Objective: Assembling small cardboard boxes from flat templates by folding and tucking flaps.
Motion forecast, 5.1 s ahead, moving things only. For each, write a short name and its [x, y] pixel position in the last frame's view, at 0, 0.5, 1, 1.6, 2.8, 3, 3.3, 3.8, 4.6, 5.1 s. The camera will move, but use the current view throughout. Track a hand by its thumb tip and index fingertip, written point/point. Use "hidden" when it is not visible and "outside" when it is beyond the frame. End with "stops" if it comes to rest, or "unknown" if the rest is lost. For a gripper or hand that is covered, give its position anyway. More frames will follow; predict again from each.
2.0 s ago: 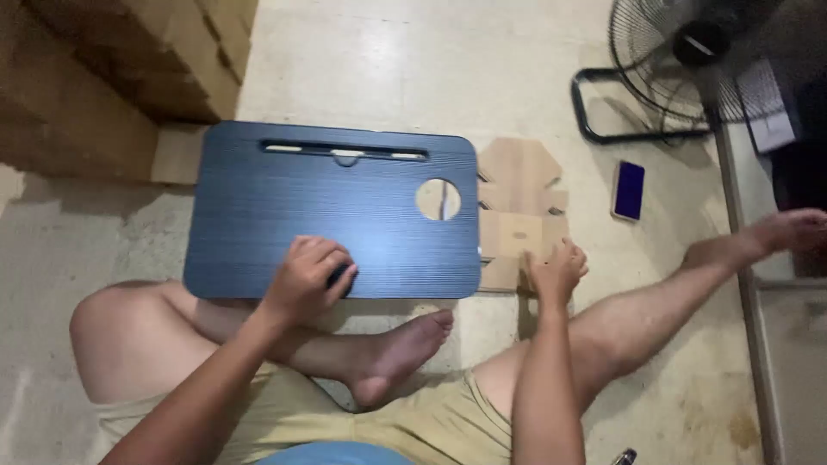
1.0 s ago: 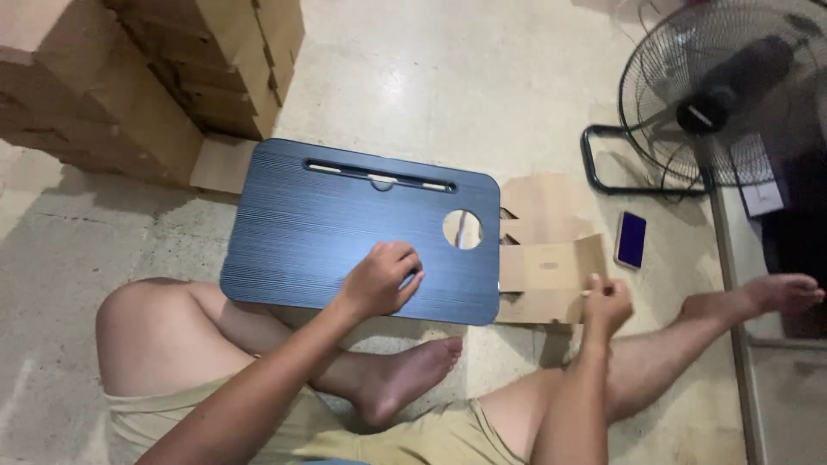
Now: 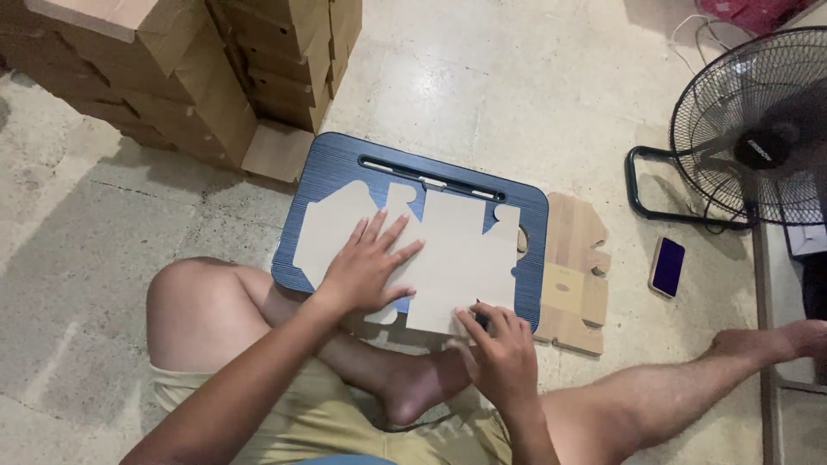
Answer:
wood-patterned cardboard box template: [420, 257] [421, 251] [409, 246] [409, 250] [439, 251] [414, 245] [406, 251] [413, 251] [414, 254] [428, 255]
left hand: [415, 293]/[423, 241] [418, 290]/[425, 239] [429, 292]/[426, 238] [428, 289]/[426, 237] [410, 272]/[421, 239] [367, 220]/[387, 223] [370, 235]/[362, 205] [385, 231]/[410, 213] [346, 236]/[306, 202] [338, 212]/[352, 222]
right hand: [451, 341]/[459, 312] [473, 283]/[521, 241] [433, 296]/[451, 249] [480, 293]/[490, 248] [488, 288]/[492, 250] [409, 285]/[439, 245] [402, 292]/[425, 258] [472, 269]/[463, 248] [447, 308]/[467, 262] [445, 304]/[463, 258]

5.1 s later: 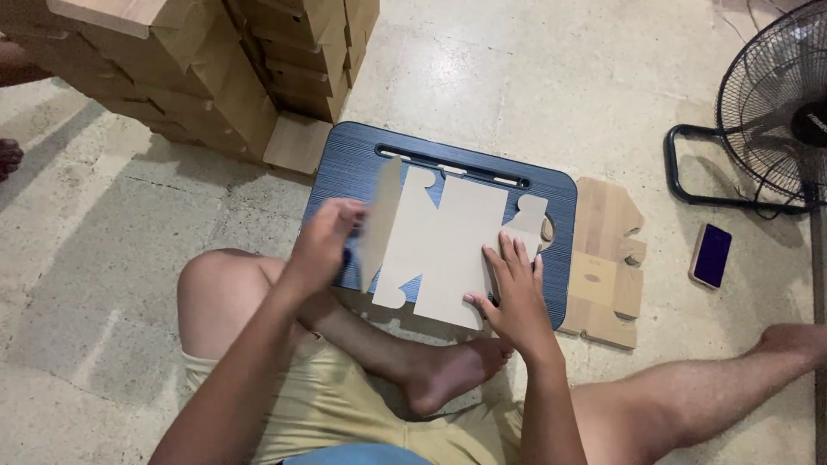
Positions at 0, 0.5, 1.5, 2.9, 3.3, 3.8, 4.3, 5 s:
wood-patterned cardboard box template: [446, 245] [460, 245] [432, 238] [412, 244] [409, 244] [424, 242] [424, 245] [425, 249]
left hand: [353, 203]/[368, 213] [446, 298]/[420, 238] [450, 320]/[454, 274] [439, 303]/[437, 279] [439, 302]/[434, 280] [449, 291]/[456, 281] [449, 287]/[457, 280] [386, 255]/[371, 216]
right hand: [464, 296]/[483, 248] [465, 296]/[483, 249] [513, 298]/[525, 280] [510, 252]/[502, 228] [515, 262]/[495, 254] [489, 223]/[487, 193] [465, 245]/[467, 229] [441, 225]/[456, 225]

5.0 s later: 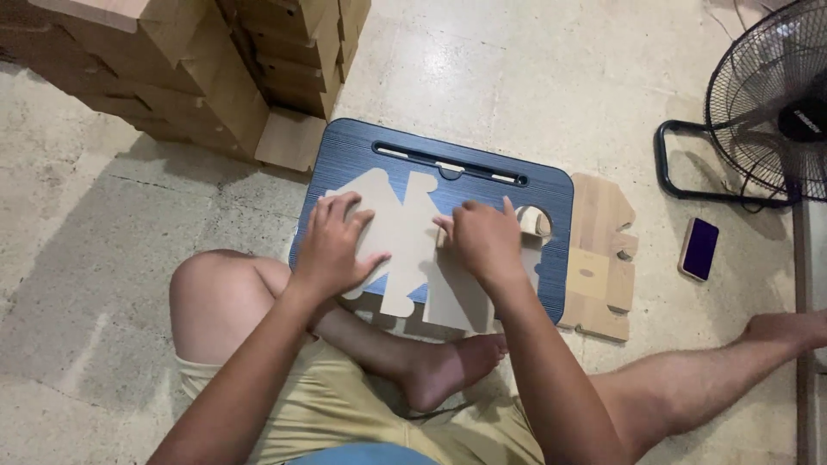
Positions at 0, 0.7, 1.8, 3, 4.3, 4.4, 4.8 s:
wood-patterned cardboard box template: [424, 248] [430, 254] [438, 260] [442, 259] [437, 253] stops
left hand: [386, 255]/[369, 215] [384, 247]/[376, 230] [360, 236]/[359, 237] [352, 239]/[354, 233] [376, 255]/[363, 242] stops
right hand: [440, 224]/[454, 223] [411, 245]/[418, 230] [376, 231]/[370, 223] [365, 265]/[373, 229] [424, 296]/[424, 235] [438, 342]/[437, 256] [484, 285]/[478, 264]

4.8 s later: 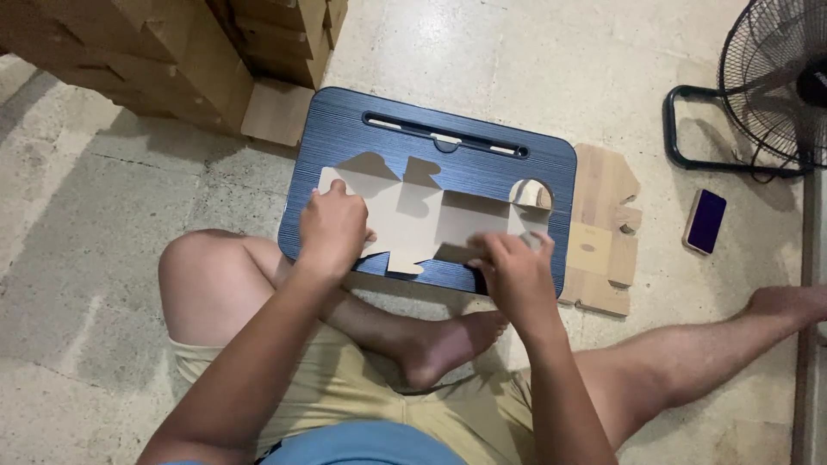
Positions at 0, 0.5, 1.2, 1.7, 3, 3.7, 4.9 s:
wood-patterned cardboard box template: [433, 226] [431, 223] [438, 220] [439, 221] [437, 213] [449, 208] [448, 202]
left hand: [368, 235]/[354, 222] [370, 234]/[350, 220] [461, 263]/[466, 252] [463, 255]/[464, 252] [438, 258]/[439, 256] [457, 244]/[452, 248] [464, 248]/[456, 255]
right hand: [480, 263]/[473, 241] [478, 278]/[497, 220] [535, 291]/[529, 288] [512, 262]/[511, 261] [492, 262]/[481, 264] [493, 262]/[482, 267] [485, 260]/[477, 263]

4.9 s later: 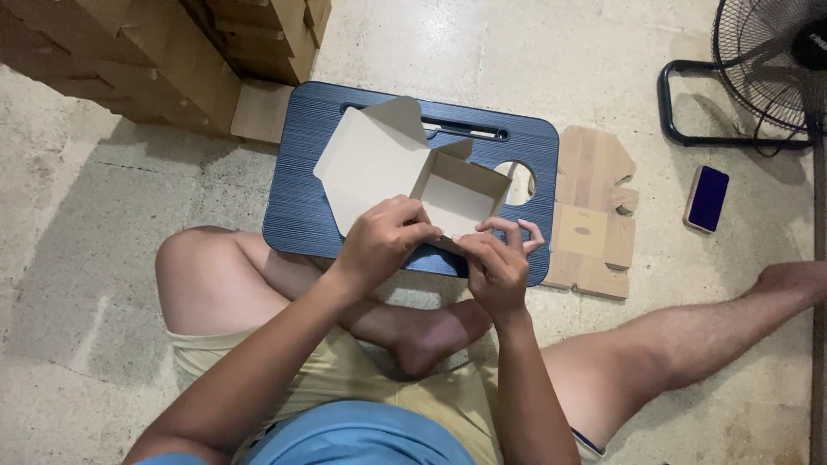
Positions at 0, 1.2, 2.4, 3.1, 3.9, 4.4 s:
wood-patterned cardboard box template: [421, 183] [444, 190] [443, 190] [438, 192] [417, 245] [437, 272]
left hand: [438, 229]/[431, 236] [386, 235]/[394, 235] [382, 213]/[379, 214] [393, 223]/[390, 221] [384, 287]/[390, 195] [424, 334]/[429, 254]
right hand: [462, 240]/[453, 243] [427, 238]/[424, 248] [441, 222]/[418, 225] [435, 248]/[449, 236] [496, 249]/[500, 246] [464, 272]/[480, 267]

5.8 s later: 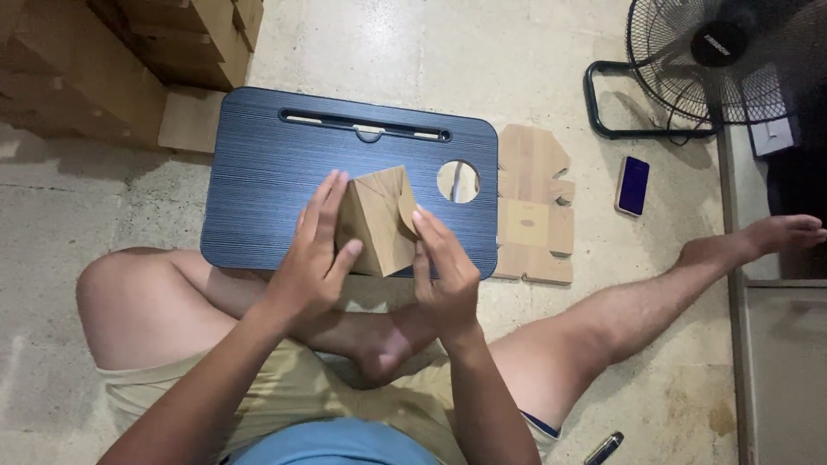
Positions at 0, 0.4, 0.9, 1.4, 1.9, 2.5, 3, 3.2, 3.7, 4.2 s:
wood-patterned cardboard box template: [380, 222] [371, 237] [384, 255] [419, 266] [364, 281] [201, 226] [105, 100] [140, 107] [163, 105] [125, 98]
left hand: [356, 236]/[346, 171] [365, 293]/[343, 183] [367, 316]/[338, 202] [404, 327]/[390, 242] [375, 354]/[342, 255] [224, 273]/[167, 204] [121, 217]/[143, 200] [129, 202]/[166, 189] [141, 194]/[169, 183] [184, 183]/[196, 186]
right hand: [420, 241]/[413, 215] [425, 258]/[403, 242] [440, 283]/[410, 265] [495, 336]/[451, 235] [459, 307]/[417, 215] [212, 266]/[226, 175] [170, 162]/[156, 89] [192, 132]/[178, 95] [199, 121]/[203, 96] [207, 143]/[185, 114]

